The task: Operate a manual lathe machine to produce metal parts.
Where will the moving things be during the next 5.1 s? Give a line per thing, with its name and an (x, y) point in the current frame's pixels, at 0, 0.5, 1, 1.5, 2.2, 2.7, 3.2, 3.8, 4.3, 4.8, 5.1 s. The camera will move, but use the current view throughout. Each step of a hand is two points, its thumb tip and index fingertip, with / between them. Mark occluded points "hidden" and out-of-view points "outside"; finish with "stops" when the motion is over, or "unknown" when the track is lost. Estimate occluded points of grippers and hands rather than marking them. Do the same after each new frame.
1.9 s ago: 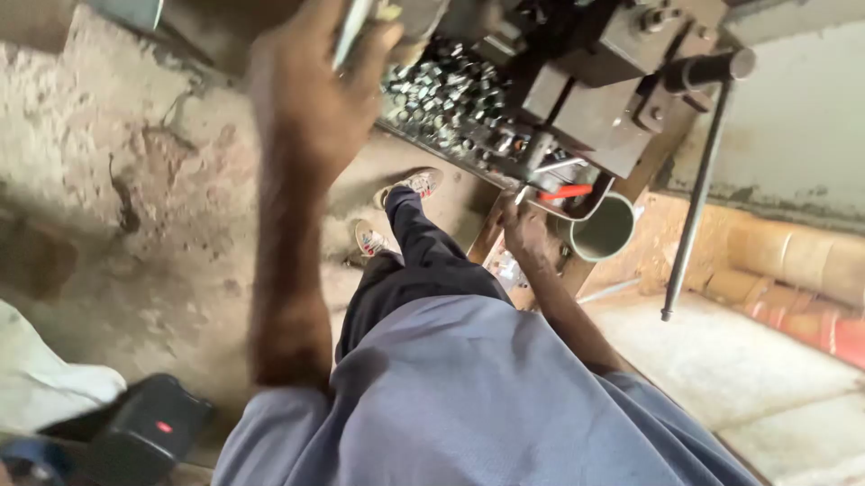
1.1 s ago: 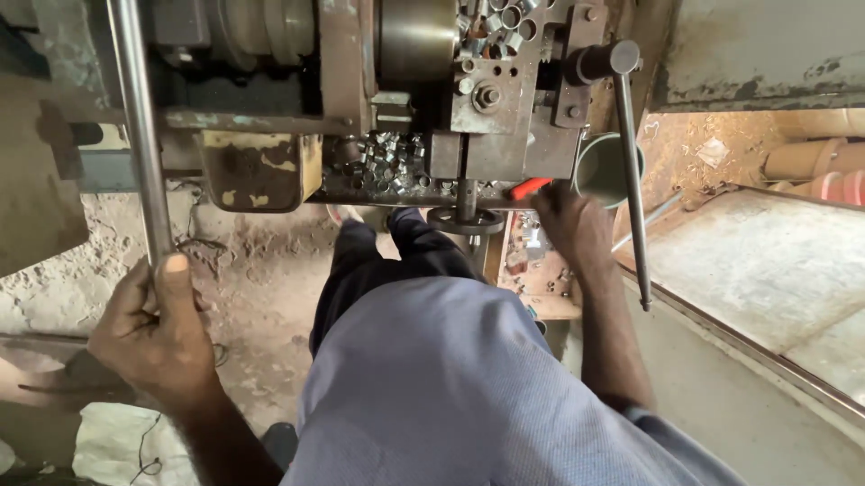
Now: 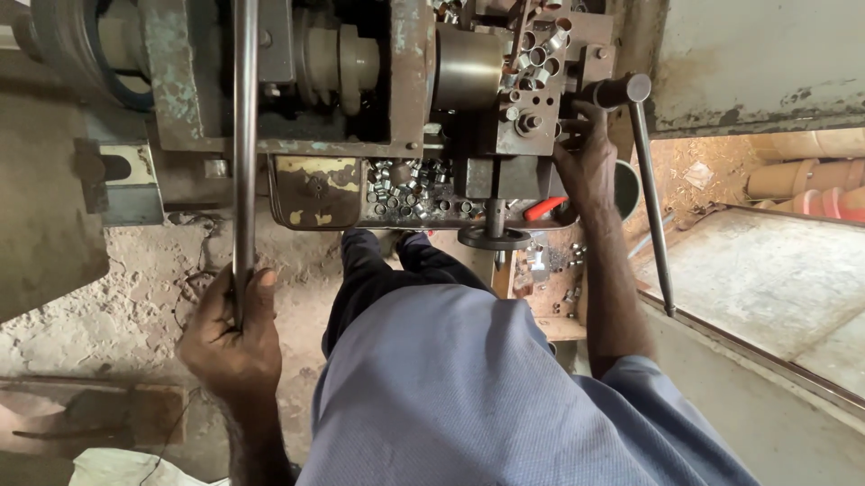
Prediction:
long steel lever with ball knob: (246, 121) (239, 124) (235, 127) (220, 124) (223, 123) (251, 153) (246, 159) stops
small metal ring: hidden hidden hidden (622, 125) (619, 194) (576, 201) (531, 242) (481, 236) (439, 217) (452, 196) (460, 207)
orange plastic handle: (545, 208) (545, 208) (545, 208) (545, 208) (545, 208) (545, 208) (545, 208) (545, 208) (554, 231) (562, 251) (589, 249)
left hand: (264, 279)/(251, 269) (267, 270)/(259, 272) (266, 271)/(256, 271) (262, 277)/(249, 272) (265, 277)/(245, 269) (296, 282)/(274, 260) (530, 257)/(544, 222) (475, 246)/(476, 230) (431, 232)/(427, 223) (430, 200)/(450, 204) (441, 214)/(447, 210)
right hand: (544, 136)/(579, 102) (549, 114)/(549, 89) (528, 82)/(547, 78) (654, 117)/(627, 131) (654, 197)/(626, 207) (610, 215)/(580, 203) (530, 263)/(533, 243) (574, 227)/(570, 230) (526, 199)/(537, 207) (555, 255)/(567, 250) (588, 256)/(592, 223)

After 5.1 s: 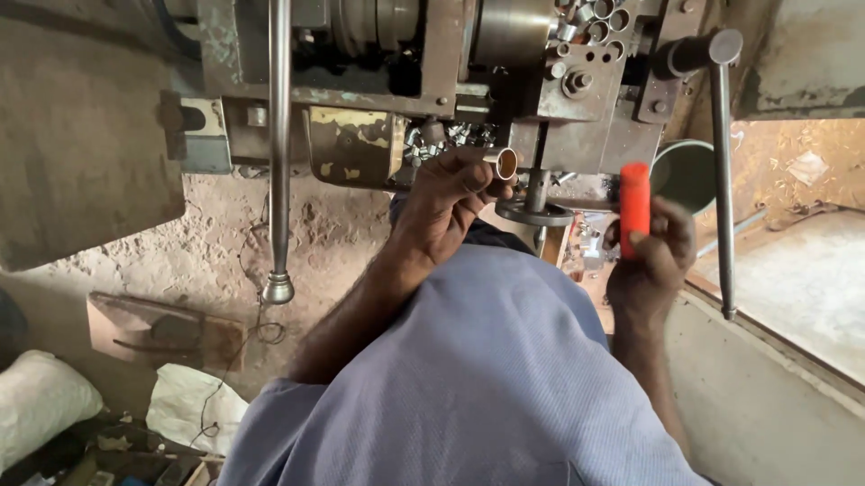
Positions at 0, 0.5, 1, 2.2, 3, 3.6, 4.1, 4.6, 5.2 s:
long steel lever with ball knob: (280, 101) (280, 101) (280, 101) (280, 101) (280, 101) (280, 101) (280, 101) (307, 89) (309, 87)
small metal ring: (504, 163) (504, 189) (517, 196) (487, 213) hidden hidden hidden hidden hidden
orange plastic handle: (635, 211) (557, 216) (554, 233) (652, 246) (620, 184) stops
bunch of cut metal rings: (597, 22) (597, 22) (597, 22) (597, 22) (597, 22) (597, 22) (597, 22) (622, 15) hidden
left hand: (482, 168)/(490, 166) (495, 202)/(495, 158) (508, 206)/(513, 174) (492, 224)/(495, 204) (390, 254)/(396, 232) (304, 280)/(312, 245) (262, 273)/(231, 230) (331, 236)/(324, 217) (329, 230)/(328, 214)
right hand: (646, 237)/(658, 200) (560, 229)/(583, 191) (562, 228)/(577, 198) (646, 218)/(637, 218) (584, 240)/(580, 243) (590, 238)/(584, 241) (629, 79)/outside (637, 74)/outside (596, 23)/outside

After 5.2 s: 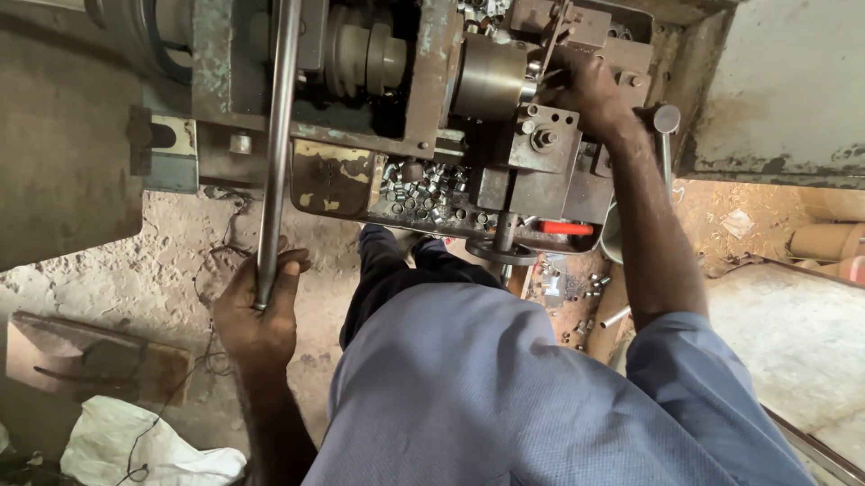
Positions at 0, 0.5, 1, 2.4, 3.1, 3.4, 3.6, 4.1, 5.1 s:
long steel lever with ball knob: (280, 128) (279, 133) (276, 135) (270, 137) (266, 141) (259, 140) (250, 142) (235, 135) (234, 134)
left hand: (291, 266)/(291, 250) (290, 267)/(291, 253) (288, 269)/(289, 256) (285, 271)/(285, 258) (280, 274)/(277, 261) (273, 270)/(270, 260) stops
right hand: (546, 87)/(543, 63) (582, 144)/(573, 112) (573, 80)/(568, 64) (615, 87)/(588, 101) (646, 146)/(611, 127) (606, 163)/(604, 148) (570, 140)/(582, 138) (615, 172)/(611, 174) (699, 148)/(683, 125)

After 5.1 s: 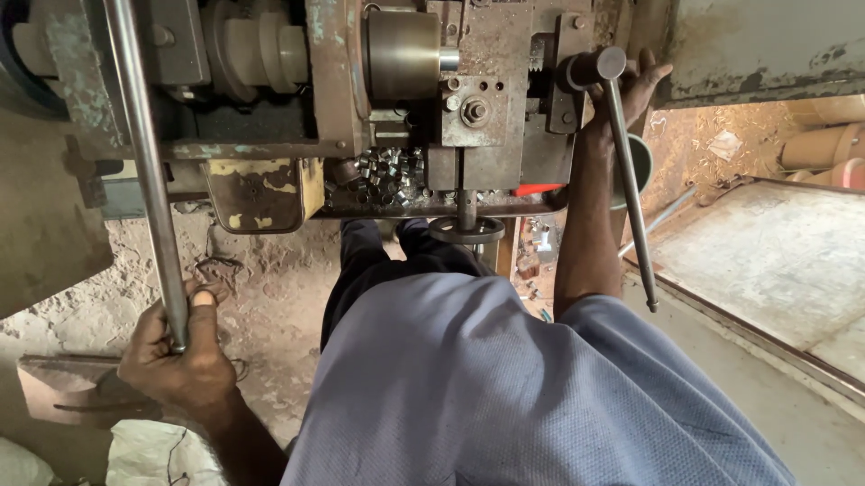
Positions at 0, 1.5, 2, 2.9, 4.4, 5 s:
long steel lever with ball knob: (145, 155) (157, 147) (169, 154) (172, 140) (89, 157) (93, 152)
left hand: (198, 300)/(193, 288) (199, 276)/(191, 272) (197, 283)/(202, 278) (192, 293)/(200, 278) outside outside
right hand: (666, 81)/(650, 55) (428, 215)/(416, 201) (395, 155)/(403, 120) (410, 106)/(417, 107) (508, 275)/(512, 284) (464, 264)/(467, 246)

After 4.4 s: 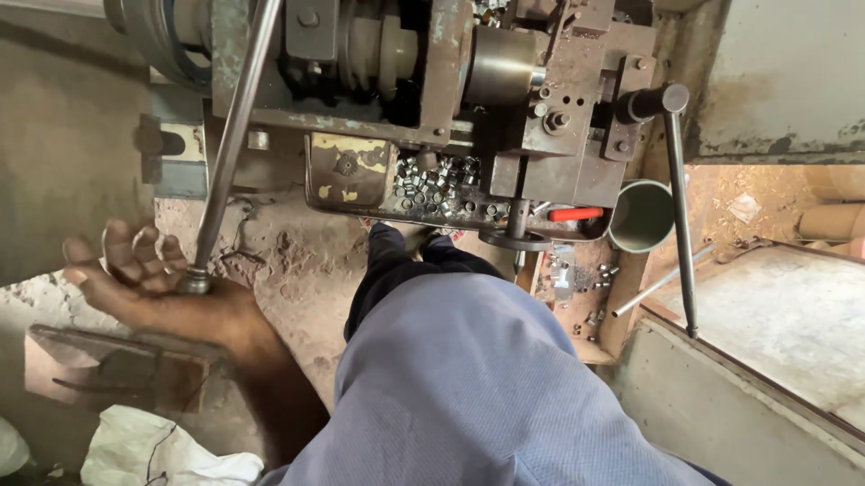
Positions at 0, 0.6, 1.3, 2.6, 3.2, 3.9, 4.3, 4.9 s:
long steel lever with ball knob: (236, 119) (233, 116) (218, 84) (216, 103) (220, 106) stops
lathe handwheel: (515, 239) (517, 244) (517, 261) stops
left hand: (83, 282)/(93, 240) (76, 279)/(65, 249) (49, 282)/(28, 241) (45, 287)/(37, 253) (43, 281)/(43, 249) (41, 286)/(33, 255) (44, 285)/(32, 252) (38, 288)/(20, 258)
right hand: (546, 288)/(547, 297) (510, 270)/(511, 255) (475, 256)/(484, 262) (485, 271)/(489, 267) (547, 275)/(542, 281) (510, 266)/(500, 267) (576, 254)/(539, 267) (583, 249)/(546, 278)

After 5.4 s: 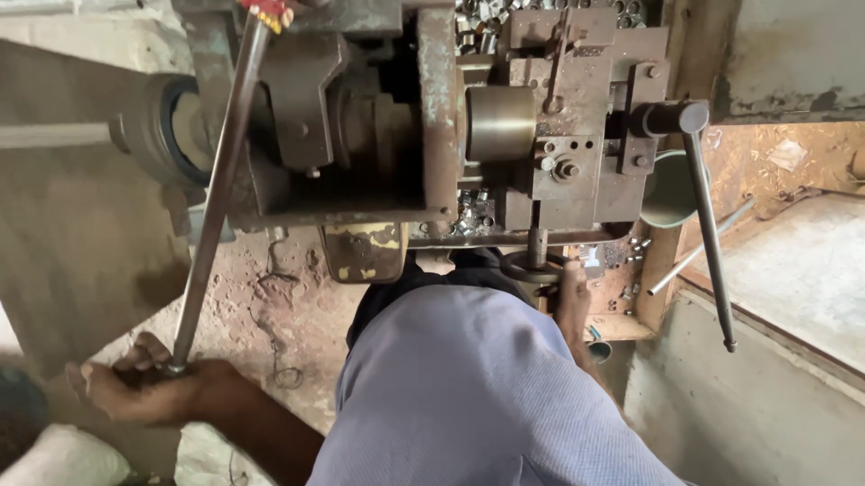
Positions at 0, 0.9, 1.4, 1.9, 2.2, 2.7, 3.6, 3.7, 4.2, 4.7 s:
long steel lever with ball knob: (220, 182) (223, 169) (211, 171) (218, 169) (218, 166) (217, 165) (239, 170) (235, 169) (214, 166) (225, 165)
left hand: (91, 379)/(90, 353) (129, 373)/(131, 336) (75, 389)/(71, 349) (75, 375)/(66, 337) (75, 368)/(79, 334) (71, 362)/(92, 331) (169, 348)/(127, 354) (155, 344)/(114, 347) (71, 360)/(92, 338) (123, 336)/(87, 344)
right hand: (580, 266)/(551, 274) (529, 266)/(522, 251) (544, 283)/(536, 276) (557, 263)/(545, 272) (596, 251)/(560, 262) (600, 247)/(567, 270) (532, 257)/(518, 248) (533, 264)/(515, 249) (517, 262)/(517, 264) (598, 249)/(559, 266)

